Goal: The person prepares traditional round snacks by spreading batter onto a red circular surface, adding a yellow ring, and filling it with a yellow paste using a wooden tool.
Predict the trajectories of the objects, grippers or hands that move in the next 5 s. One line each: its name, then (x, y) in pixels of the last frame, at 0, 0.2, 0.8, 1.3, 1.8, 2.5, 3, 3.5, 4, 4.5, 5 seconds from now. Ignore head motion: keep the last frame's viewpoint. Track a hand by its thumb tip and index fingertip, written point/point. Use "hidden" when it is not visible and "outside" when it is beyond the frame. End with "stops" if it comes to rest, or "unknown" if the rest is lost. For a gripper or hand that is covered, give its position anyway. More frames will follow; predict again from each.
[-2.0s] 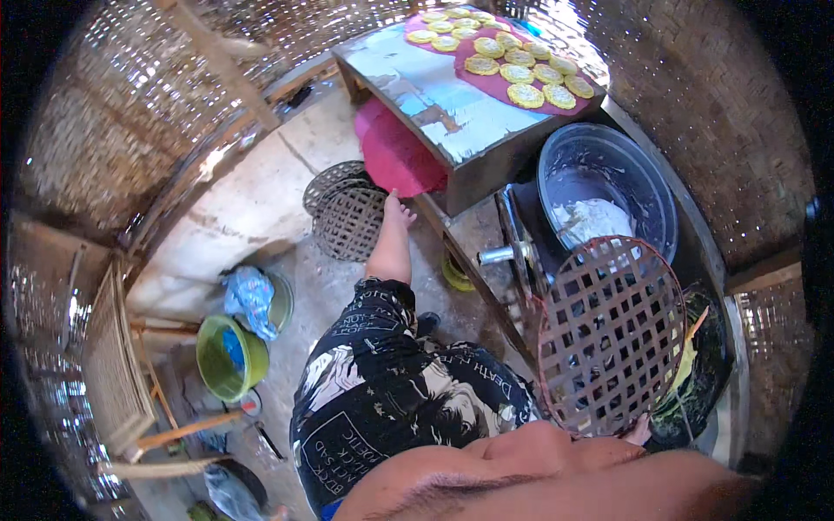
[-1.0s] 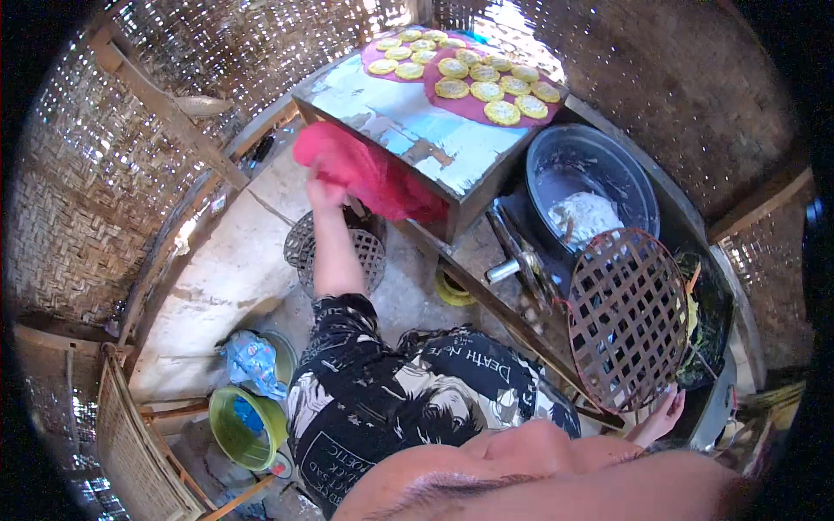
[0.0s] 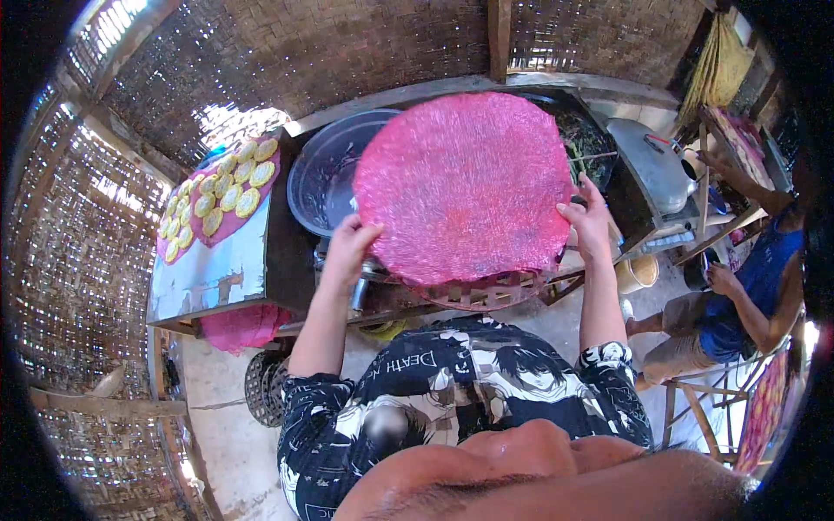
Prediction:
round pink mesh sheet: (463, 186) (468, 204) (460, 214) stops
small white ring mold: hidden hidden hidden hidden hidden (573, 243) (439, 252) stops
wooden dough press with metal barrel: (364, 280) (364, 280) (364, 280) (350, 269) (316, 308) (266, 327) (262, 317) (403, 225) (438, 222) (428, 193) (324, 317)
left hand: (380, 225)/(377, 215) (399, 235)/(395, 236) (321, 249)/(310, 248) (357, 285)/(346, 283) (321, 283)/(316, 273) (280, 304)/(273, 291) (306, 307)/(289, 291) (391, 235)/(389, 221) (341, 153)/(375, 131) (417, 225)/(410, 195) (325, 320)/(317, 317)
right hand: (560, 206)/(580, 176) (554, 215)/(574, 184) (560, 216)/(577, 197) (588, 238)/(600, 229) (520, 276)/(524, 274) (568, 261)/(570, 255) (465, 274)/(456, 268) (455, 248)/(423, 281) (507, 215)/(494, 253) (487, 249)/(471, 246) (566, 249)/(577, 218)

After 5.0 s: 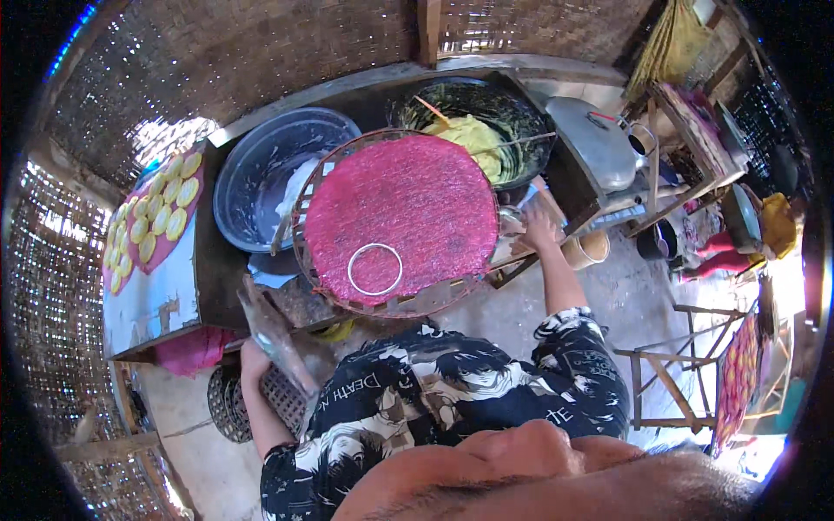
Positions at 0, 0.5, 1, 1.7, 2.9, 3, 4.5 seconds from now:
wooden dough press with metal barrel: (275, 339) (298, 273) (283, 288) stops
wooden press handle with metal barrel: (512, 224) (532, 244) (490, 216) (401, 246) (373, 255) (370, 256) (280, 211)
wooden press plunger: (516, 215) (544, 236) (516, 196) (405, 218) (375, 239) (372, 238) (270, 173)
left hand: (277, 342)/(269, 339) (309, 295)/(295, 293) (224, 218)/(265, 188) (271, 188)/(308, 160) (251, 207)/(279, 205) (249, 203)/(278, 201) (303, 175)/(300, 126)
right hand: (520, 236)/(530, 203) (537, 274)/(545, 266) (539, 248)/(508, 256) (434, 221)/(440, 259) (408, 250)/(429, 275) (405, 250)/(425, 271) (525, 300)/(522, 299)

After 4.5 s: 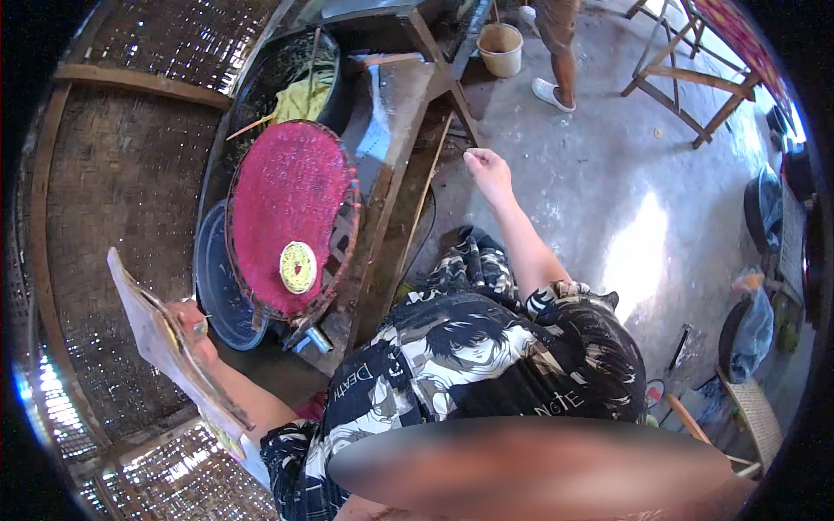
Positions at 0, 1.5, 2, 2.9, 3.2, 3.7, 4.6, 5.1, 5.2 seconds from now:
wooden press handle with metal barrel: (186, 345) (235, 288) (140, 336) outside outside outside (256, 412) (264, 392) (261, 395)
wooden press plunger: (159, 341) (317, 256) (129, 218) (304, 510) outside outside (312, 452) (316, 401) (314, 397)
flat wooden dough spatula: (313, 63) (313, 63) (311, 77) (309, 100) (340, 110) (340, 134) (199, 340) (198, 446) (191, 436)
left hand: (183, 311)/(159, 292) (257, 292)/(235, 285) (139, 326)/(134, 300) outside outside outside (256, 406)/(229, 393) (257, 389)/(245, 385) (260, 393)/(251, 392)
right hand: (471, 156)/(473, 156) (271, 178)/(227, 123) (170, 128)/(157, 96) (312, 96)/(316, 86) (348, 108)/(350, 101) (342, 135)/(354, 117) (195, 293)/(190, 291) (202, 406)/(195, 423) (184, 384)/(172, 405)

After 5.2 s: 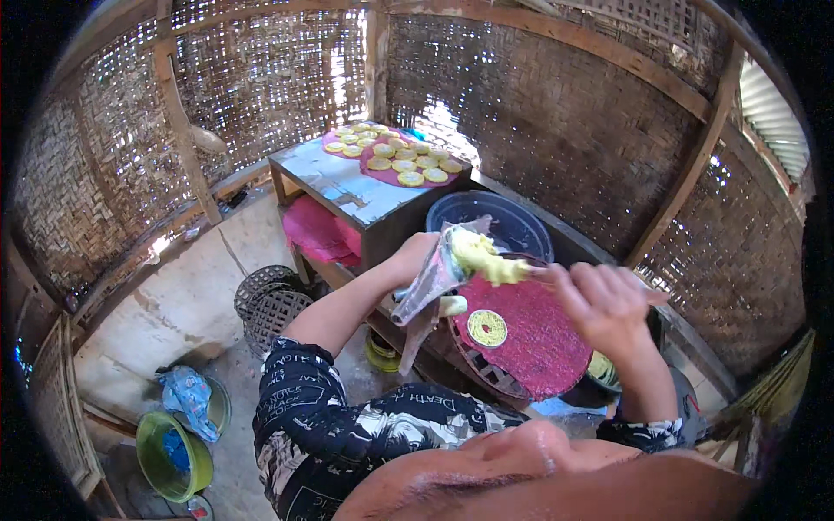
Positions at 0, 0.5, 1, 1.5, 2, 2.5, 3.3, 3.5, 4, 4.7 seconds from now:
wooden press handle with metal barrel: (443, 264) (455, 275) (416, 244) (442, 267) (422, 247) (436, 234) (454, 242) (391, 199) (385, 198) (465, 276)
wooden press plunger: (425, 317) (416, 312) (420, 302) (406, 300) (414, 296) (449, 285) (460, 291) (450, 270) (463, 257) (577, 293)
flat wooden dough spatula: (541, 274) (530, 274) (528, 253) (520, 268) (514, 256) (506, 267) (521, 259) (580, 294) (609, 376) (619, 385)
left hand: (449, 268)/(446, 253) (461, 270)/(460, 242) (449, 270)/(465, 228) (447, 257)/(451, 238) (435, 241)/(436, 227) (439, 210)/(457, 210) (478, 219)/(491, 208) (429, 216)/(431, 196) (404, 201)/(411, 198) (482, 298)/(494, 261)
right hand: (569, 291)/(565, 270) (529, 285)/(525, 264) (563, 270)/(569, 258) (542, 274)/(555, 270) (552, 266)/(553, 253) (526, 288)/(529, 280) (545, 282)/(552, 274) (586, 317)/(587, 310) (591, 327)/(577, 305) (562, 311)/(591, 256)

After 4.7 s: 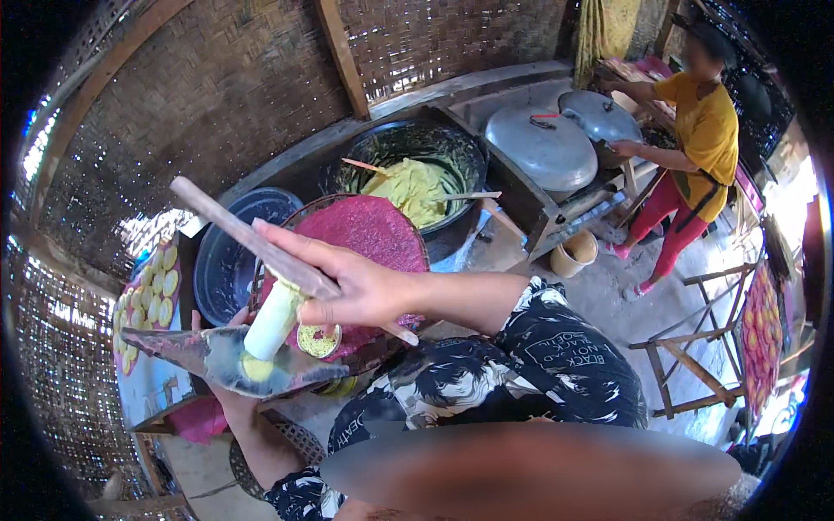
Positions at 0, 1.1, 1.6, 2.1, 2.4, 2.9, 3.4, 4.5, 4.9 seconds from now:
wooden press handle with metal barrel: (248, 365) (245, 370) (249, 375) (254, 376) (260, 376) (315, 396) (329, 287) (353, 289) (345, 304)
wooden press plunger: (293, 276) (268, 348) (280, 350) (281, 348) (288, 347) (314, 339) (335, 225) (358, 240) (347, 259)
left hand: (276, 353)/(243, 322) (271, 347)/(204, 314) (262, 349)/(215, 314) (273, 349)/(231, 319) (282, 357)/(239, 313) (222, 428)/(138, 308) (239, 257)/(210, 200) (241, 269)/(257, 253) (223, 287)/(244, 271)
right hand: (302, 315)/(263, 226) (312, 395)/(254, 366) (328, 402)/(264, 340) (360, 379)/(297, 363) (364, 372)/(305, 362) (407, 308)/(381, 354) (406, 192)/(377, 257) (413, 223)/(414, 247) (397, 245)/(401, 270)

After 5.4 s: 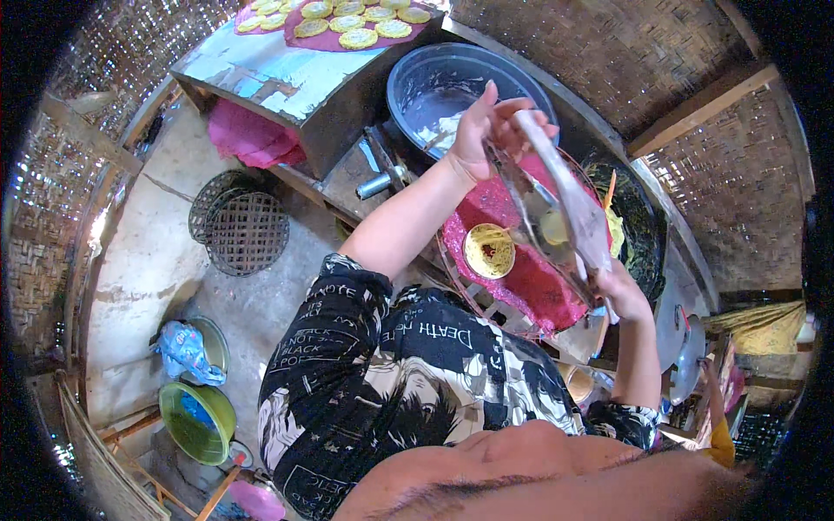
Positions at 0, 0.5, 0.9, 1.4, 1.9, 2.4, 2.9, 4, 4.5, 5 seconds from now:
small white ring mold: (489, 251) (489, 251) (486, 251) (489, 252) (488, 248) (550, 229) (546, 232) (546, 232) (546, 231) (498, 258)
wooden press handle with metal barrel: (532, 228) (506, 177) (354, 193) (334, 200) (342, 196) (348, 195) (436, 209) (447, 222) (416, 204) (404, 212)
wooden press plunger: (582, 219) (557, 190) (291, 179) (261, 187) (266, 179) (269, 177) (408, 161) (432, 176) (385, 160) (365, 161)
yellow noodle dough round: (489, 251) (489, 251) (489, 251) (489, 251) (489, 251) (489, 251) (476, 248) (645, 236) hidden hidden
left hand: (478, 83)/(522, 106) (527, 211)/(529, 155) (379, 164)/(387, 156) (379, 196)/(361, 189) (386, 195)/(369, 183) (382, 181)/(367, 182) (446, 165)/(432, 161) (470, 226)/(468, 207) (461, 225)/(462, 202) (455, 231)/(457, 202)
right hand: (598, 275)/(574, 261) (579, 272)/(551, 228) (523, 246)/(527, 251) (519, 245)/(524, 245) (521, 241)/(525, 243) (577, 235)/(578, 241) (471, 268)/(497, 215) (641, 242)/(649, 234) (563, 228)/(571, 234) (519, 246)/(527, 249)

